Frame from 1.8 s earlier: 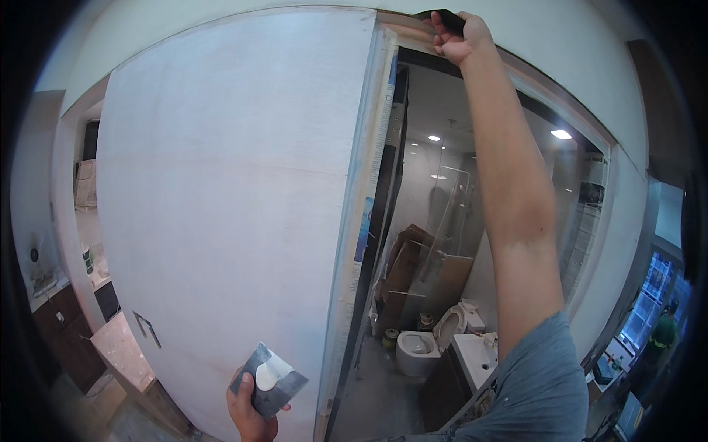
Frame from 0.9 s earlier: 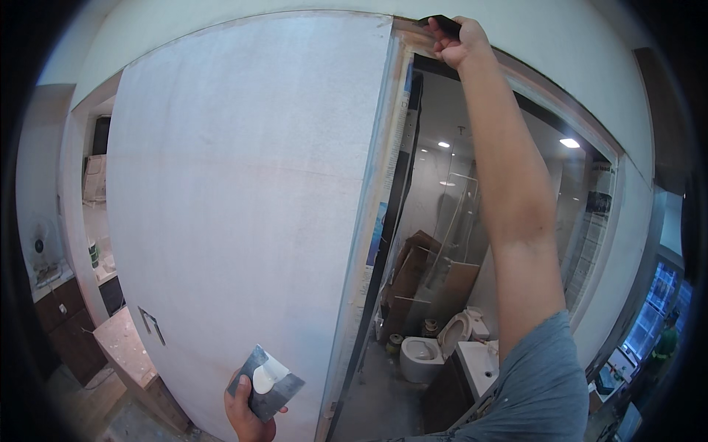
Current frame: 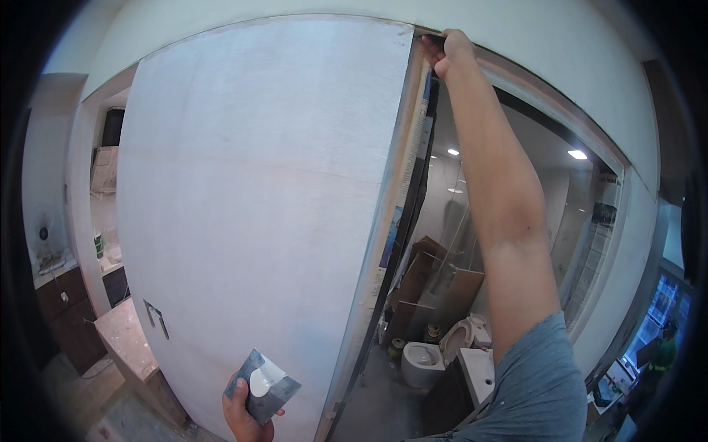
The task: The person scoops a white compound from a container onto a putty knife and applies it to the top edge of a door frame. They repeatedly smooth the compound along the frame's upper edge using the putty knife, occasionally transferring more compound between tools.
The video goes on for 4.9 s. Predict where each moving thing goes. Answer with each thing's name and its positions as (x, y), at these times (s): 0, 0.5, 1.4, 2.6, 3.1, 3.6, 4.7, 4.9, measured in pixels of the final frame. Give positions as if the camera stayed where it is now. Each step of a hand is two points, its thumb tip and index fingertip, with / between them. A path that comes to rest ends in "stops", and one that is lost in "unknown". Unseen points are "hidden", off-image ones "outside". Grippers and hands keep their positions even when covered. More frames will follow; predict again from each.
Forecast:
metal putty scraper blade: (263, 386) (254, 394) (262, 393) (365, 315) (358, 306) (384, 344) (372, 345) (364, 344)
metal putty scraper blade: (433, 35) (429, 40) (459, 40) (426, 319) (418, 325) (426, 303) (428, 335) (464, 276)
left hand: (237, 379)/(253, 372) (227, 387)/(244, 378) (236, 385)/(253, 376) (347, 295)/(362, 290) (325, 318)/(337, 289) (364, 352)/(363, 322) (357, 325)/(370, 318) (345, 329)/(361, 323)
right hand: (440, 35)/(439, 36) (439, 34)/(437, 35) (469, 42)/(460, 36) (432, 326)/(416, 325) (428, 328)/(423, 299) (436, 311)/(437, 282) (441, 335)/(423, 333) (468, 288)/(460, 266)

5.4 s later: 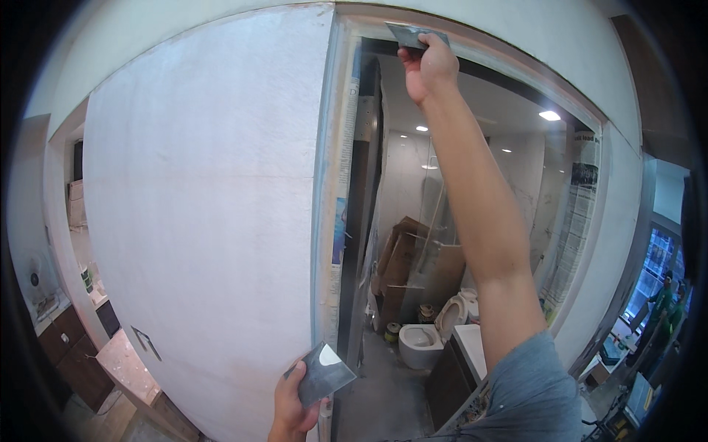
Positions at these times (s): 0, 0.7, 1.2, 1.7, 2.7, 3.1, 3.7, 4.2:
metal putty scraper blade: (321, 373) (311, 375) (303, 374) stops
metal putty scraper blade: (416, 38) (403, 12) (420, 10) (389, 28) (419, 31) (427, 14) (436, 36) (413, 15)
left hand: (299, 361)/(316, 352) (287, 363)/(304, 355) (280, 365)/(297, 356) (276, 366)/(291, 359) stops
right hand: (422, 36)/(419, 34) (411, 6)/(397, 5) (437, 7)/(419, 4) (401, 21)/(401, 17) (429, 26)/(430, 24) (446, 8)/(425, 8) (445, 27)/(441, 25) (428, 9)/(412, 8)

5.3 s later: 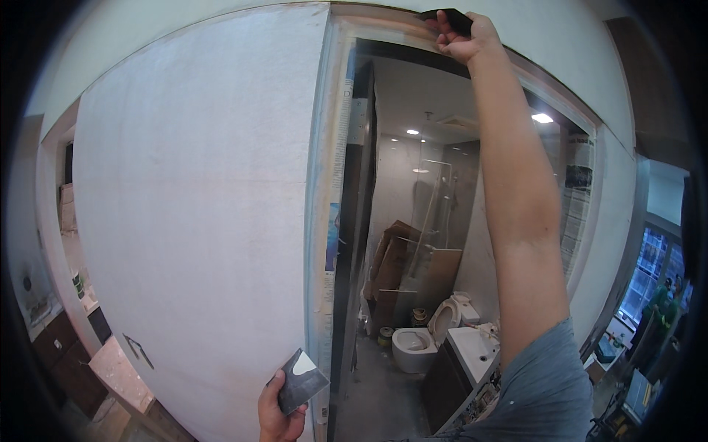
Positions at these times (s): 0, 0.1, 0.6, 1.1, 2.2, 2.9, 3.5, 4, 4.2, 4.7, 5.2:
metal putty scraper blade: (299, 380) (298, 380) (296, 381) (288, 382) (289, 382) (338, 330) (343, 334) (325, 341) (312, 347) (304, 350) (307, 354)
metal putty scraper blade: (450, 20) (456, 20) (426, 29) (436, 29) (436, 51) (364, 302) (400, 313) (467, 60) (442, 43) (442, 33) (453, 25)
left hand: (277, 372)/(291, 364) (276, 372)/(291, 365) (273, 374)/(286, 367) (267, 375)/(280, 368) (264, 374)/(279, 365) (308, 313)/(332, 302) (327, 310)/(340, 305) (303, 323)/(318, 314) (289, 330)/(305, 321) (281, 334)/(297, 325) (282, 337)/(300, 328)
right hand: (462, 17)/(446, 13) (469, 18)/(454, 13) (434, 21)/(431, 21) (449, 28)/(443, 24) (448, 51)/(442, 39) (383, 321)/(359, 305) (418, 323)/(387, 328) (474, 59)/(468, 54) (454, 42)/(452, 41) (452, 24)/(449, 24) (465, 23)/(450, 24)

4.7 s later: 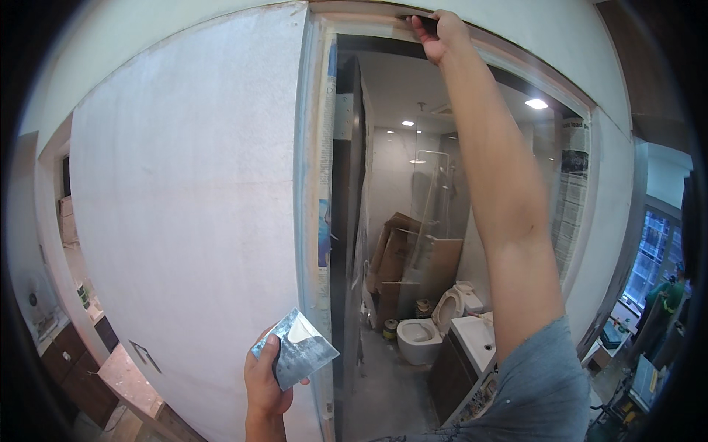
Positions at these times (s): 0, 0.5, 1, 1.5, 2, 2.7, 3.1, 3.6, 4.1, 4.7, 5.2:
metal putty scraper blade: (421, 22) (430, 13) (430, 35) (407, 14) (425, 9) (405, 11) (432, 33) (432, 19) (473, 29) (432, 20) (454, 104)
left hand: (272, 334)/(289, 323) (273, 336)/(291, 326) (263, 338)/(282, 327) (259, 342)/(278, 332) (258, 341)/(277, 331) unknown
right hand: (431, 13)/(428, 13) (443, 10)/(427, 12) (442, 33)/(436, 31) (420, 10)/(413, 8) (443, 8)/(422, 4) (420, 6)/(408, 3) (443, 31)/(442, 28) (442, 13)/(436, 11) (478, 24)/(470, 20) (444, 14)/(437, 12) (462, 112)/(465, 93)

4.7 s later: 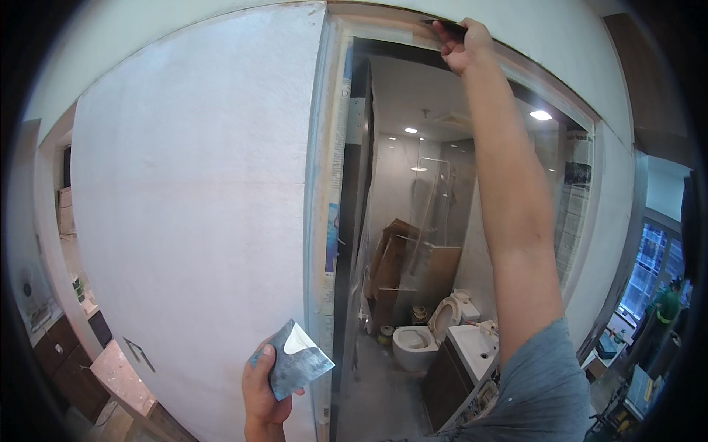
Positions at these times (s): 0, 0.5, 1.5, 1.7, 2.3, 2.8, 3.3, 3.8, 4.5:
metal putty scraper blade: (294, 359) (314, 350) (351, 326) (347, 324) (336, 333) (335, 336) (329, 339) (321, 342) (322, 343)
metal putty scraper blade: (448, 28) (470, 113) (407, 307) (455, 219) (451, 43) (459, 35) (489, 41) (452, 40) (482, 49)
left hand: (264, 344)/(284, 333) (282, 336)/(302, 324) (341, 303)/(350, 297) (330, 306)/(342, 298) (316, 315)/(327, 308) (312, 320)/(324, 312) (307, 322)/(320, 315) (298, 324)/(311, 317) (299, 327)/(313, 319)
right hand: (461, 22)/(453, 20) (479, 122)/(480, 103) (429, 310)/(398, 312) (458, 222)/(447, 203) (468, 44)/(465, 42) (467, 28)/(455, 28) (497, 27)/(479, 22) (465, 33)/(457, 31) (492, 48)/(483, 44)

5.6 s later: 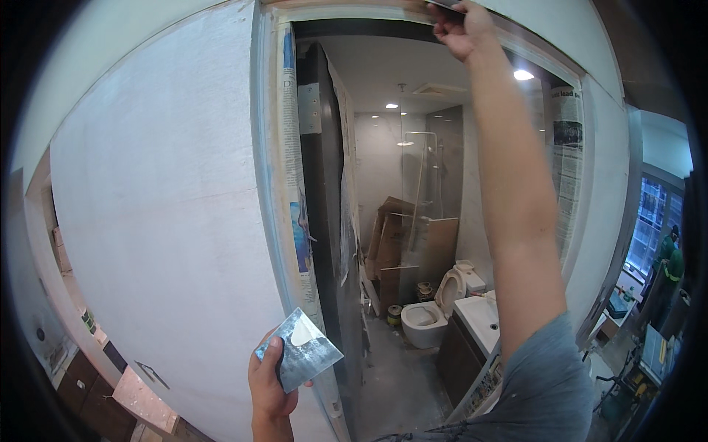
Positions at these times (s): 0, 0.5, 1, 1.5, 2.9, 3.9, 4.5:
metal putty scraper blade: (300, 349) (301, 346) (302, 343) (332, 325) (314, 338) (300, 344) (295, 346)
metal putty scraper blade: (446, 9) outside (419, 109) (372, 285) (438, 15) (487, 12) (445, 3)
right hand: (456, 5)/(447, 3) outside (432, 122)/(433, 102) (389, 301)/(358, 294) (457, 16)/(455, 14) (494, 8)/(479, 2) outside

